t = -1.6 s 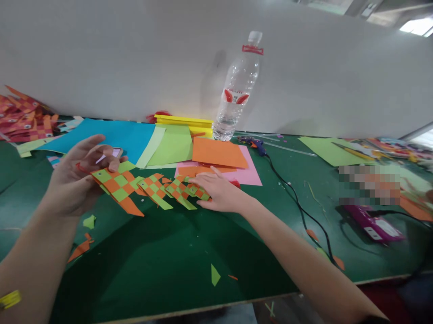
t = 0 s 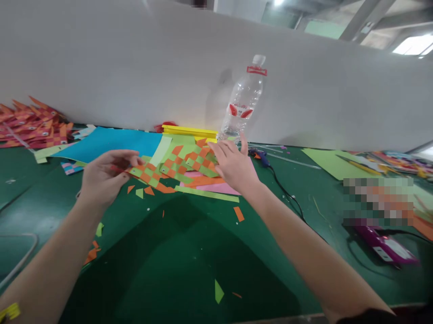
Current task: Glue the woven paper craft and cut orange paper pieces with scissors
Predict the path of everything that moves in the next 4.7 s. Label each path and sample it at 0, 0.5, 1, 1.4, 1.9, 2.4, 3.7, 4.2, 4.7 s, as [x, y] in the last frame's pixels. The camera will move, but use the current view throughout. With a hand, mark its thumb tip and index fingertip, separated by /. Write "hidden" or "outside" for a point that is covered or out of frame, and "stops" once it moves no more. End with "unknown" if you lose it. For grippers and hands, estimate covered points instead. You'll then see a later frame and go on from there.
woven orange and green paper fish chain: [173, 166] [162, 142] [176, 147] [171, 149] stops
flat orange paper stack: [224, 165] [224, 165] [224, 165] [221, 158] [220, 158] [176, 195] [183, 199] [174, 204] [173, 205]
scissors with red and yellow handles: hidden hidden hidden hidden [215, 158] [215, 158] hidden [247, 178] [231, 198]
left hand: [136, 171]/[133, 155] [132, 147]/[136, 141] [160, 164]/[161, 159] [170, 170]/[167, 160] [206, 185]/[211, 179] [230, 178]/[239, 172] [194, 218]/[198, 203] [184, 213]/[192, 207] [194, 223]/[195, 199]
right hand: [220, 160]/[206, 146] [200, 133]/[187, 125] [200, 156]/[199, 147] [212, 176]/[212, 165] [222, 164]/[218, 170] [198, 208]/[196, 206] unknown

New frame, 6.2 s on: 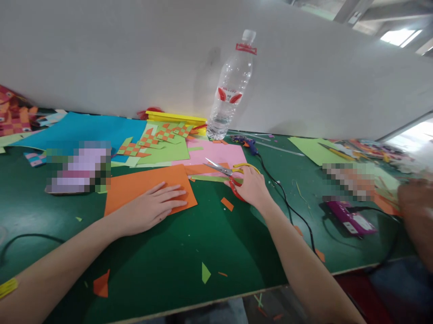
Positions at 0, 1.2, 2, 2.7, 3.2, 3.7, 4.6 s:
flat orange paper stack: [150, 192] [150, 193] [152, 193] [155, 199] stops
scissors with red and yellow handles: [233, 176] [215, 202] [212, 205] [211, 202] [209, 204] [204, 206] [196, 213]
left hand: [171, 209]/[187, 204] [166, 202]/[184, 197] [167, 201]/[185, 196] [167, 193]/[174, 185] [166, 193]/[178, 187] stops
right hand: [227, 181]/[236, 172] [227, 212]/[216, 196] [225, 214]/[215, 198] [221, 213]/[212, 191] [225, 211]/[216, 193] [220, 214]/[211, 194] [213, 221]/[205, 203]

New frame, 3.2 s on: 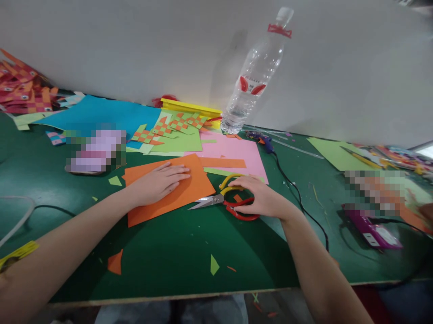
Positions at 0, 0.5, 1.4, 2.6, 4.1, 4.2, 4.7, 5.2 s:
scissors with red and yellow handles: [225, 198] [221, 200] [215, 206] [200, 215] [180, 224] [181, 226] [183, 231] [186, 224]
right hand: [237, 207]/[228, 188] [231, 209]/[224, 189] [224, 216]/[217, 197] [210, 227]/[206, 208] [188, 238]/[188, 219] [190, 240]/[189, 219] [193, 242]/[190, 221] [195, 234]/[197, 217]

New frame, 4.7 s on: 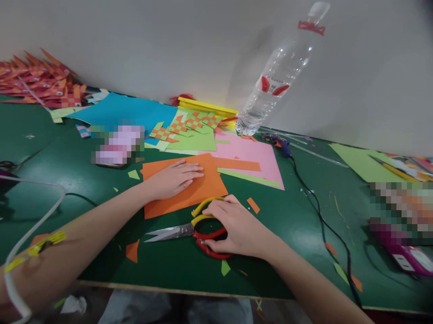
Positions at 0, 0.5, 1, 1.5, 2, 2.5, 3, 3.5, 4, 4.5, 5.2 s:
scissors with red and yellow handles: [196, 229] [199, 223] [199, 222] [194, 222] [197, 225] [198, 225] [200, 226] [191, 229] [190, 233] [256, 168] [267, 172]
right hand: [205, 241]/[203, 220] [207, 234]/[210, 217] [208, 232]/[210, 215] [201, 236]/[203, 217] [207, 238]/[208, 218] [208, 238]/[209, 218] [208, 239]/[211, 220] [199, 242]/[203, 222] [198, 248]/[199, 225] [254, 176]/[266, 166] [221, 199]/[217, 183]

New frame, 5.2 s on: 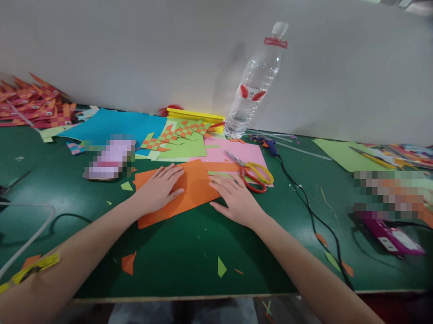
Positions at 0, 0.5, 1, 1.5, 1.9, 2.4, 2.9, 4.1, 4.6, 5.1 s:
flat orange paper stack: [177, 192] [173, 185] [174, 176] [169, 187] [166, 177] stops
single orange paper sheet: hidden hidden [176, 174] [179, 152] [215, 158] [196, 165] [194, 164] stops
left hand: [183, 188]/[184, 172] [165, 173]/[181, 170] [184, 202]/[191, 204] [197, 218]/[202, 221] [190, 205]/[201, 203] [199, 205]/[201, 198] [186, 190]/[192, 187] [186, 197]/[195, 196] stops
right hand: [213, 201]/[208, 186] [203, 198]/[200, 193] [209, 189]/[206, 193] [226, 169]/[222, 170] [239, 165]/[237, 165] [215, 184]/[205, 169] [208, 194]/[199, 181] [207, 197]/[197, 187] stops

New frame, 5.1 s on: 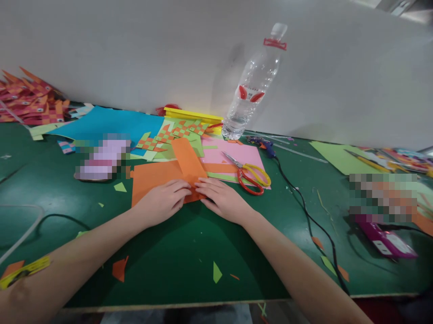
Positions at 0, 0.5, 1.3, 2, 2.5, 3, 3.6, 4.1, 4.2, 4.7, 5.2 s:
single orange paper sheet: [189, 164] [189, 165] [204, 147] [218, 133] [227, 142] [228, 143] [227, 143] [228, 144] [228, 144] [225, 143] [217, 132]
left hand: [183, 197]/[191, 197] [183, 197]/[191, 197] [177, 177]/[186, 183] [189, 169]/[188, 175] [191, 172]/[189, 180] [190, 170]/[187, 178] [190, 170]/[187, 177] stops
right hand: [202, 200]/[193, 192] [209, 184]/[209, 176] [209, 182]/[206, 179] [199, 173]/[202, 168] [198, 173]/[197, 171] [197, 174]/[197, 171] [197, 175]/[196, 173] [196, 175]/[197, 172] [196, 175]/[197, 172] [194, 178]/[193, 176] [199, 171]/[201, 178]

